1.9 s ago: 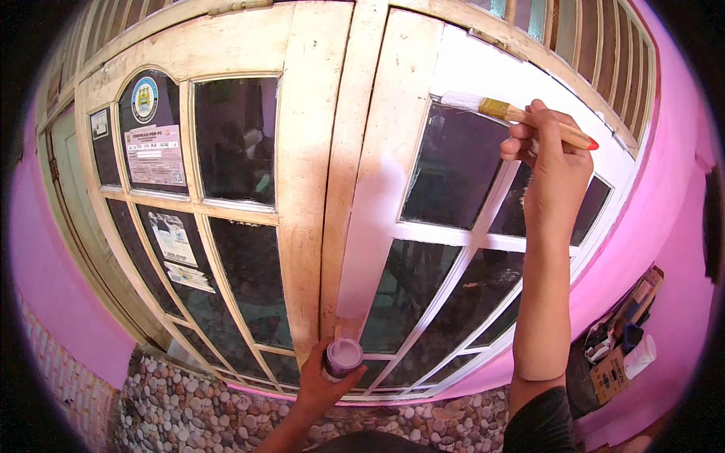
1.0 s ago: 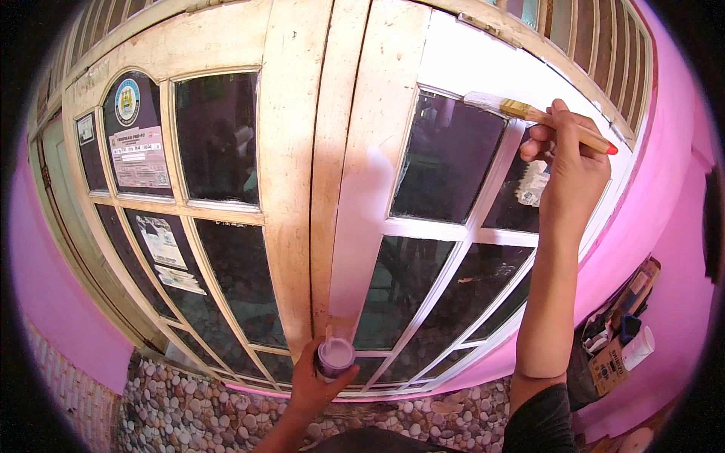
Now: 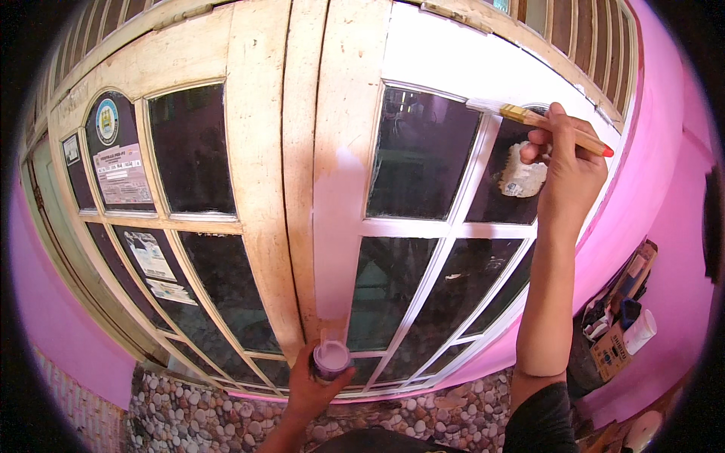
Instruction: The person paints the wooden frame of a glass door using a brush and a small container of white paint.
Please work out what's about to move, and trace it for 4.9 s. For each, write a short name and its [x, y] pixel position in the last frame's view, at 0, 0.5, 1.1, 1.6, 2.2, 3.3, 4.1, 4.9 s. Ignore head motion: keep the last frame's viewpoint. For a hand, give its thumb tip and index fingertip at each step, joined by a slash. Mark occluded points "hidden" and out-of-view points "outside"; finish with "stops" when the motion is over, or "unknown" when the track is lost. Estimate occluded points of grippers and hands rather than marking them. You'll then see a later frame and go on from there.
wooden paintbrush with red tip: [539, 122] [551, 129] [539, 128] [543, 129] [496, 109] [519, 118] [531, 123] [529, 121]
right hand: [554, 107]/[545, 119] [565, 114]/[556, 125] [557, 112]/[548, 124] [558, 117]/[550, 128] [513, 92]/[507, 106] [534, 100]/[526, 116] [550, 105]/[539, 121] [546, 102]/[533, 117]

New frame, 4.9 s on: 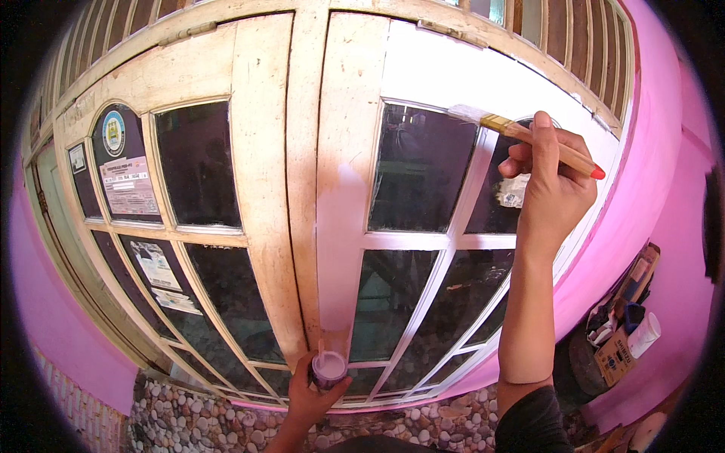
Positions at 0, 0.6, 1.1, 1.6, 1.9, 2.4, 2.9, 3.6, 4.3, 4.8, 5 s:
wooden paintbrush with red tip: [524, 135] [525, 140] [585, 153] [566, 109] [588, 114] [588, 120] [444, 282] [405, 356] [387, 377] [378, 377] [373, 378]
small paint can with stir stick: [328, 370] [330, 368] [343, 368] [339, 371] [336, 373] [330, 376] [325, 377] [339, 380] [344, 387] [338, 388] [337, 388]
left hand: [350, 381]/[320, 354] [351, 379]/[321, 352] [363, 379]/[335, 350] [360, 384]/[330, 355] [357, 385]/[329, 357] [352, 387]/[323, 359] [344, 387]/[317, 362] [361, 387]/[325, 364] [367, 390]/[331, 367] [361, 391]/[326, 370] [360, 391]/[326, 369]
right hand: [540, 115]/[529, 130] [543, 121]/[533, 136] [606, 151]/[592, 155] [581, 103]/[570, 108] [602, 109]/[590, 112] [600, 114]/[590, 118] [468, 296]/[461, 278] [416, 360]/[409, 352] [387, 385]/[383, 373] [379, 380]/[374, 374] [375, 381]/[371, 375]

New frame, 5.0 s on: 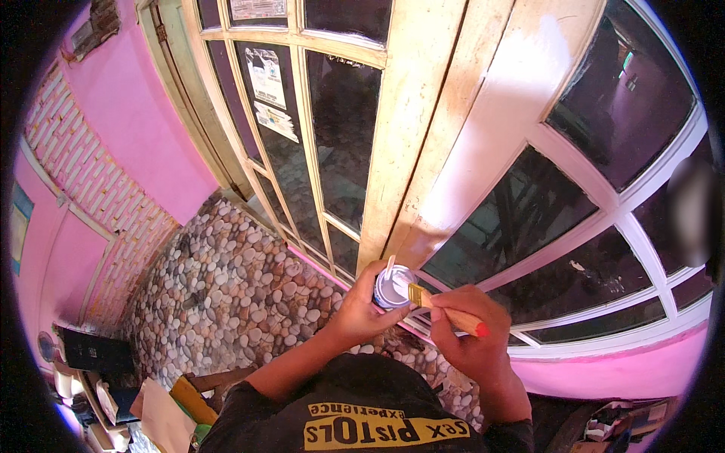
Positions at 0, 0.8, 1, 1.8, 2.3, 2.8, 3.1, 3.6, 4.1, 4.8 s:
wooden paintbrush with red tip: [438, 306] [464, 281] [481, 280] [614, 76] [606, 57] [603, 58] [624, 56] [619, 63] [610, 88] [616, 115]
small paint can with stir stick: [392, 289] [393, 283] [395, 284] [366, 283] [359, 285] stops
left hand: [411, 307]/[395, 261] [414, 302]/[392, 254] [415, 304]/[395, 258] [387, 301]/[369, 266] [380, 300]/[365, 264] [379, 303]/[361, 264] [377, 300]/[359, 264] [385, 307]/[365, 267] stops
right hand: [437, 310]/[439, 301] [491, 274]/[486, 276] [503, 277]/[499, 276] [578, 114]/[633, 69] [573, 96]/[619, 42] [573, 92]/[617, 48] [591, 75]/[637, 41] [588, 83]/[634, 50] [579, 112]/[629, 78] [587, 136]/[640, 108]

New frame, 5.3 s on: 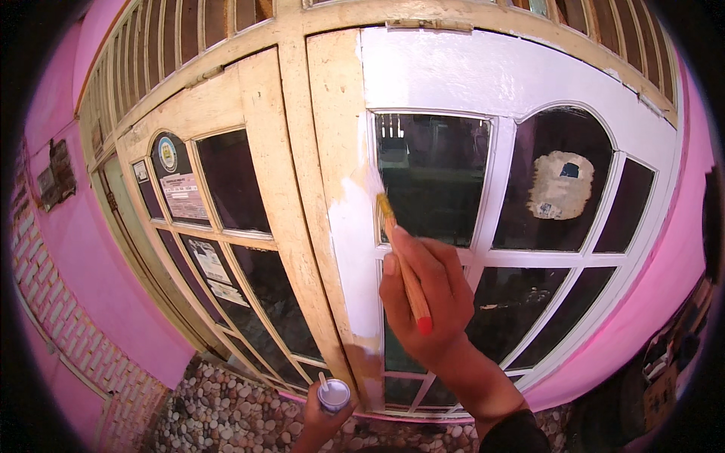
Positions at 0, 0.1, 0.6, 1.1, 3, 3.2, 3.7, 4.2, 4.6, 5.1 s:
wooden paintbrush with red tip: [395, 239] [397, 232] [400, 249] [401, 270] [397, 354] [401, 339] [394, 260] [374, 222] [375, 231] [384, 226]
small paint can with stir stick: [333, 396] [335, 395] [336, 396] [340, 393] [353, 381] [349, 381] [338, 386] [333, 390] stops
left hand: [356, 404]/[331, 383] [357, 404]/[332, 382] [360, 404]/[335, 383] [362, 401]/[337, 379] [373, 391]/[345, 362] [371, 391]/[345, 365] [361, 393]/[336, 372] [356, 397]/[330, 375] stops
right hand: [387, 261]/[401, 231] [388, 252]/[400, 222] [393, 272]/[404, 241] [403, 289]/[408, 264] [408, 339]/[406, 345] [416, 337]/[414, 333] [387, 285]/[396, 256] [359, 247]/[374, 206] [365, 251]/[375, 217] [366, 243]/[389, 208]

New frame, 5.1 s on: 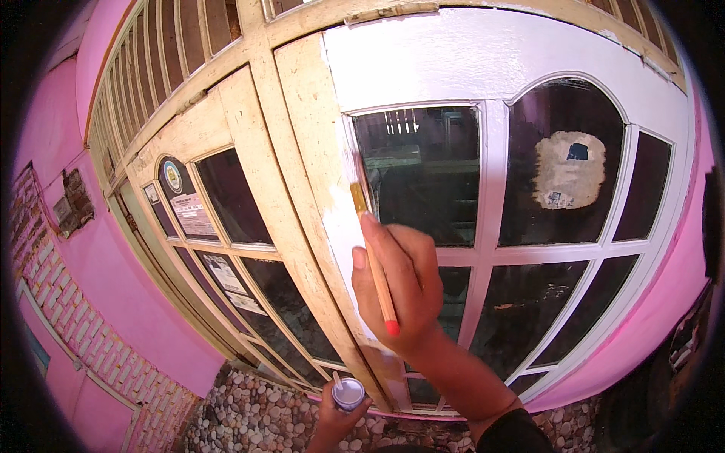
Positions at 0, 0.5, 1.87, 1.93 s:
wooden paintbrush with red tip: [367, 234] [368, 220] [383, 276] [384, 272]
right hand: [354, 253]/[367, 217] [355, 236]/[365, 198] [374, 297]/[384, 266] [374, 296]/[384, 264]

